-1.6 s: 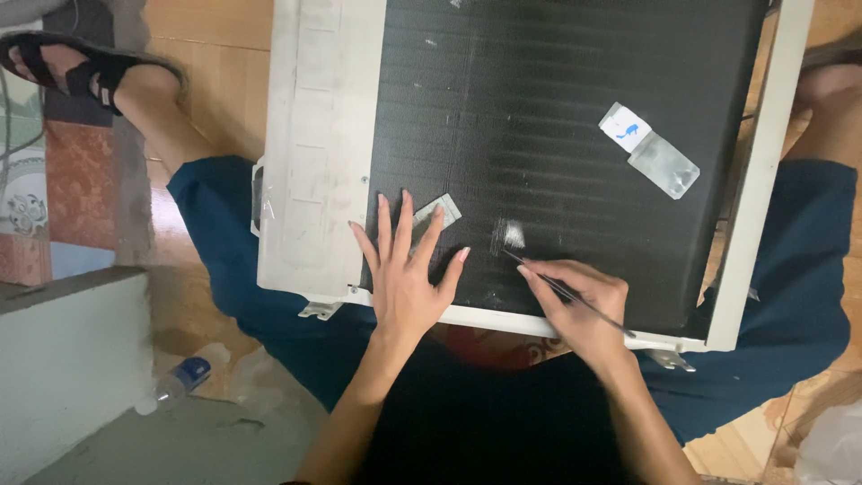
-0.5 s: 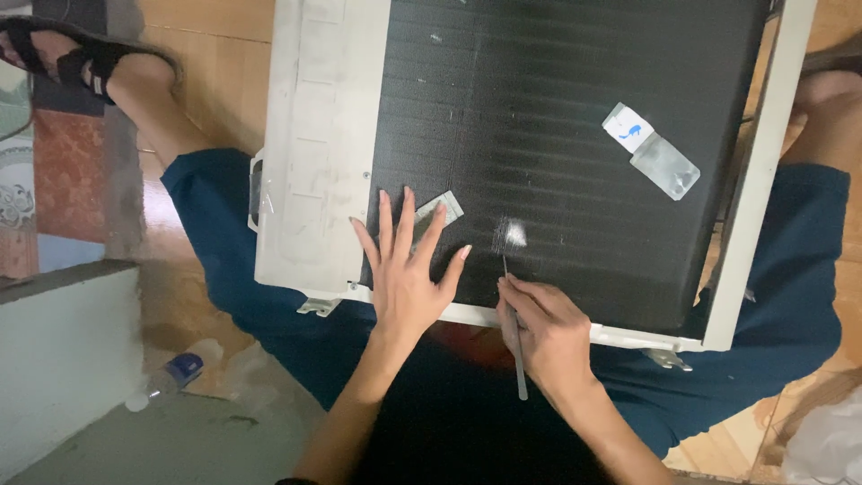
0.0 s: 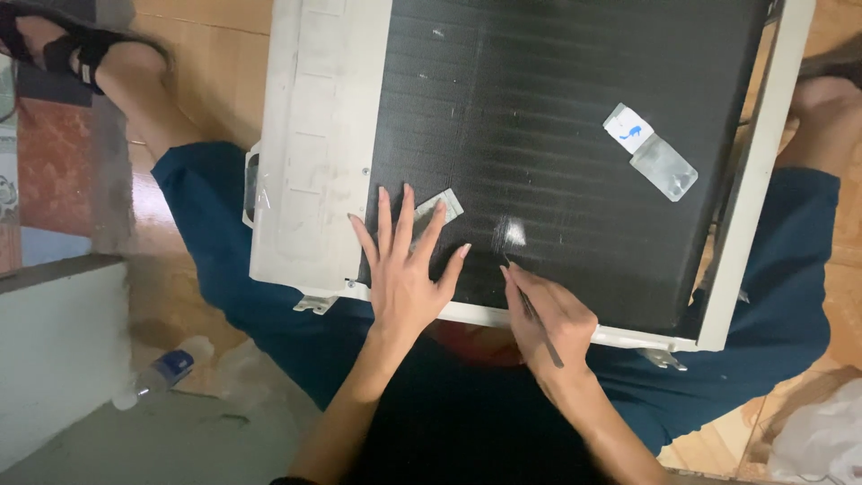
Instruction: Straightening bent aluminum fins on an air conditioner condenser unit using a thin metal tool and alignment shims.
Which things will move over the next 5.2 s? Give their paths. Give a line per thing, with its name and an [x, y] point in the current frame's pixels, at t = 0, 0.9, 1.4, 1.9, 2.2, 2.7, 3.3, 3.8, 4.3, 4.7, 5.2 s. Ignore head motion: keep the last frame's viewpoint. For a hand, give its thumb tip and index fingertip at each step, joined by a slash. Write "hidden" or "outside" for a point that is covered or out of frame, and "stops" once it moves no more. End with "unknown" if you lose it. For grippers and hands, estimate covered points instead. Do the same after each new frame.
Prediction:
metal tweezers: [531, 309] [526, 313] [515, 320] [544, 236] [556, 222] [558, 225] [561, 286] [526, 312] [507, 310] [516, 308] [518, 308]
right hand: [511, 276]/[510, 270] [509, 274]/[508, 268] [503, 273]/[502, 268] [516, 246]/[519, 255] [513, 239]/[517, 244] [517, 237]/[518, 239] [520, 254]/[515, 254] [513, 266]/[506, 264] [496, 272]/[501, 264] [498, 280]/[504, 270] [503, 280]/[506, 268]

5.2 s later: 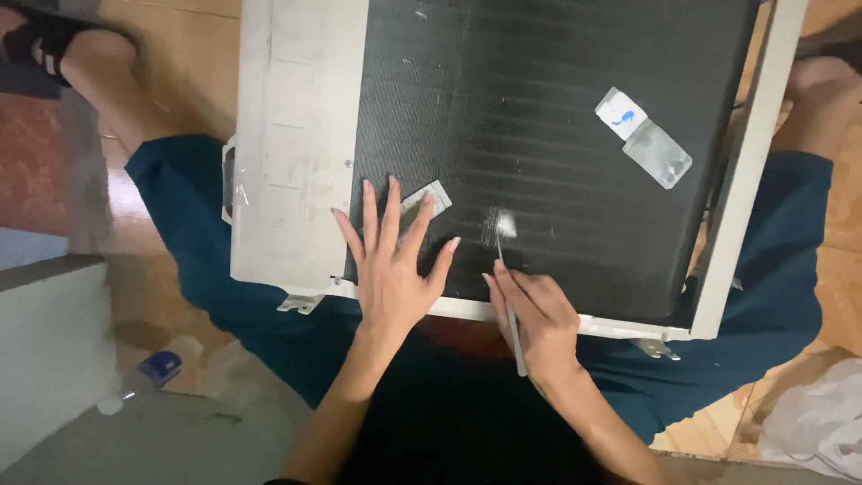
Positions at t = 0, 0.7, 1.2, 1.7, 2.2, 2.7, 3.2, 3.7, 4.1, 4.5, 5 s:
metal tweezers: [509, 302] [510, 301] [526, 303] [530, 301] [531, 298] [575, 267] [591, 234] stops
plain gray metal shim: [418, 207] [418, 207] [418, 207] [418, 207] [418, 207] [418, 207] [420, 206] [430, 212] [465, 230] [484, 212] [485, 214]
left hand: [455, 240]/[434, 201] [454, 239]/[433, 201] [455, 239]/[434, 200] [453, 240]/[432, 200] [454, 238]/[432, 199] [437, 228]/[428, 199] [444, 219]/[408, 192] [436, 212]/[434, 186] [436, 193]/[455, 193] [475, 184]/[490, 188] [481, 194]/[497, 196]
right hand: [493, 274]/[496, 262] [493, 276]/[496, 271] [508, 278]/[513, 272] [511, 270]/[515, 271] [513, 268]/[513, 266] [554, 253]/[560, 244] [658, 194]/[680, 173] [635, 168]/[685, 148] [641, 176]/[685, 137] [633, 179]/[669, 147] [632, 178]/[664, 149]

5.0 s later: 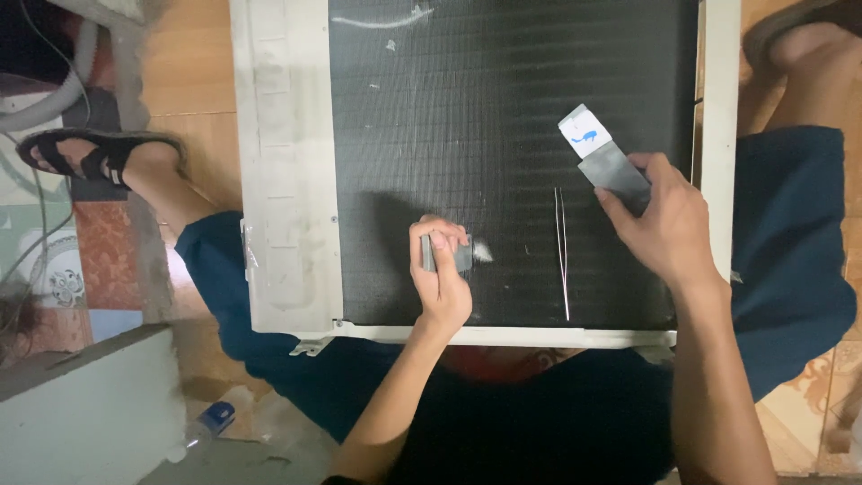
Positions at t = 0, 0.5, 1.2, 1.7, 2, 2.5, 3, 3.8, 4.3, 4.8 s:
metal shim with white and blue label: [603, 159] [601, 159] [585, 217] [524, 241] [519, 241] [517, 250] [508, 249] [510, 253] [511, 245] [520, 257]
plain gray metal shim: [447, 253] [450, 255] [455, 250] [462, 263] [460, 260] [460, 265] [465, 259] stops
left hand: [440, 237]/[456, 235] [450, 238]/[464, 238] [464, 233]/[483, 239] [476, 272]/[478, 234] [471, 269]/[476, 242] [494, 307]/[475, 241] [470, 276]/[470, 231] stops
right hand: [606, 197]/[633, 164] [605, 194]/[633, 159] [571, 220]/[533, 210] [531, 230]/[502, 230] [517, 237]/[509, 223] [512, 246]/[508, 230] [510, 249]/[504, 233] [511, 255]/[501, 238] [498, 250]/[498, 231] [506, 259]/[500, 258]

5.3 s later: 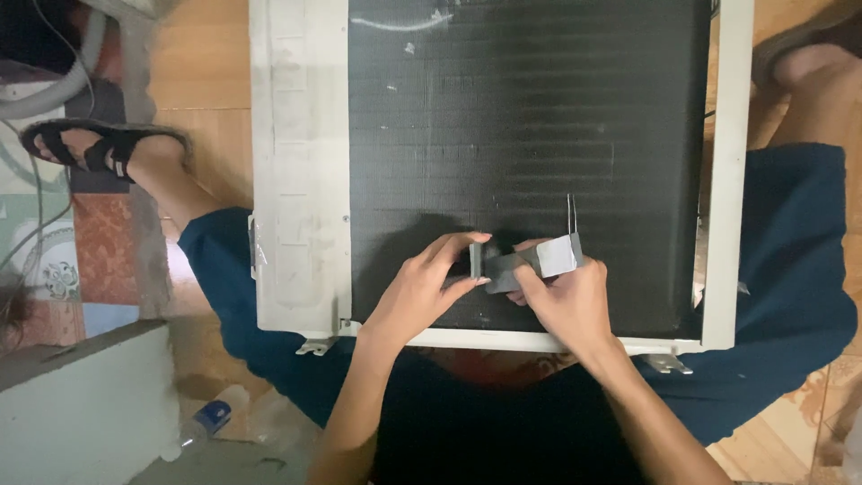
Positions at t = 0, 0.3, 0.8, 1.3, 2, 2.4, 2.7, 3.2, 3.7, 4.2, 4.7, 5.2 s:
metal shim with white and blue label: [532, 261] [532, 260] [528, 256] [515, 267] [526, 261] [529, 260] [532, 260] [531, 263] [541, 260] [554, 254] [544, 256] [538, 256]
plain gray metal shim: [477, 260] [476, 261] [477, 261] [477, 263] [483, 267] [491, 264] [488, 267] [491, 262] [496, 260] [500, 258] [501, 257] [493, 258]
left hand: [480, 282]/[483, 233] [477, 282]/[482, 238] [478, 281]/[483, 235] [478, 281]/[481, 236] [507, 291]/[500, 236] [513, 278]/[502, 242] [504, 283]/[498, 239] stops
right hand: [522, 267]/[514, 264] [518, 264]/[511, 268] [510, 262]/[522, 276] [503, 263]/[501, 251] [504, 260]/[525, 293] [506, 257]/[527, 296] [511, 256]/[528, 296] [513, 256]/[529, 294] [517, 254]/[521, 288] [539, 248]/[544, 280] [525, 249]/[545, 287] [518, 251]/[534, 290]

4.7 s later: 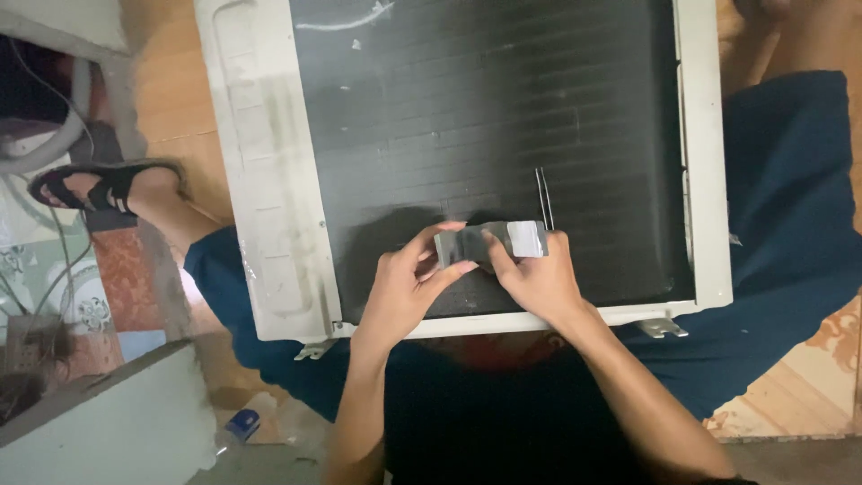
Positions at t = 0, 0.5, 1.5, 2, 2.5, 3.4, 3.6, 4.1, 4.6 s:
metal tweezers: [545, 209] [545, 209] [545, 209] [545, 209] [545, 209] [545, 209] [536, 226] [452, 335] [454, 326]
metal shim with white and blue label: [509, 238] [501, 239] [535, 241] [528, 243] [508, 241] [462, 160] stops
plain gray metal shim: [455, 247] [444, 250] [406, 250] [376, 254] [374, 259] [340, 276] [359, 274] stops
left hand: [469, 266]/[462, 228] [467, 268]/[460, 229] [443, 264]/[434, 221] [410, 260]/[405, 228] [411, 265]/[412, 232] [368, 274]/[379, 250] [388, 296]/[398, 254] [454, 318]/[448, 292] [436, 302]/[437, 289]
right hand: [485, 234]/[509, 270] [478, 237]/[498, 274] [506, 246]/[507, 239] [502, 245]/[497, 253] [482, 244]/[484, 246] [522, 228]/[553, 198] [541, 220]/[547, 216] [465, 335]/[470, 319] [476, 357]/[489, 295]

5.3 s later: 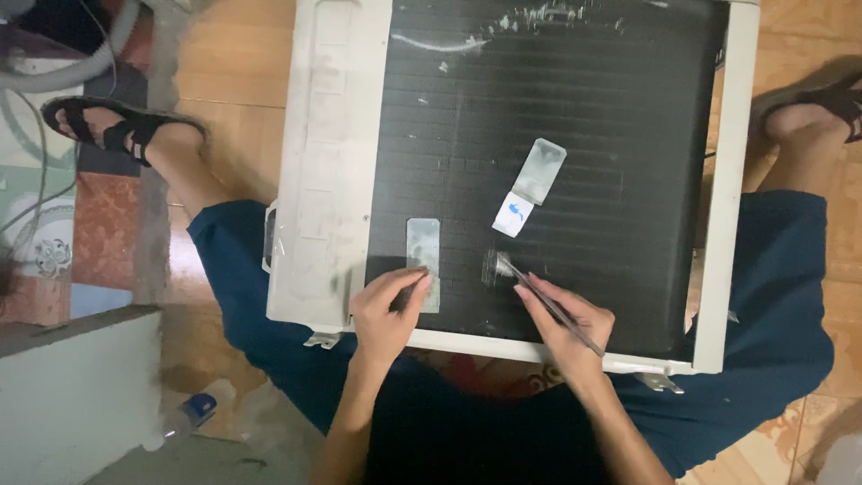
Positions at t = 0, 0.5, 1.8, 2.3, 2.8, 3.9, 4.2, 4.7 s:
metal tweezers: [552, 307] [550, 310] [550, 310] [569, 294] [565, 307] [568, 297] [566, 295] [591, 296]
left hand: [428, 275]/[427, 268] [424, 274]/[425, 270] [425, 273]/[426, 269] [424, 272]/[425, 267] [426, 273]/[426, 267] [425, 272]/[424, 268] [426, 271]/[425, 267] [448, 314]/[428, 259]
right hand: [518, 292]/[534, 279] [521, 292]/[530, 282] [516, 283]/[509, 272] [526, 276]/[518, 273] [521, 288]/[522, 277] [521, 280]/[518, 273] [520, 280]/[515, 272] [563, 272]/[569, 261]

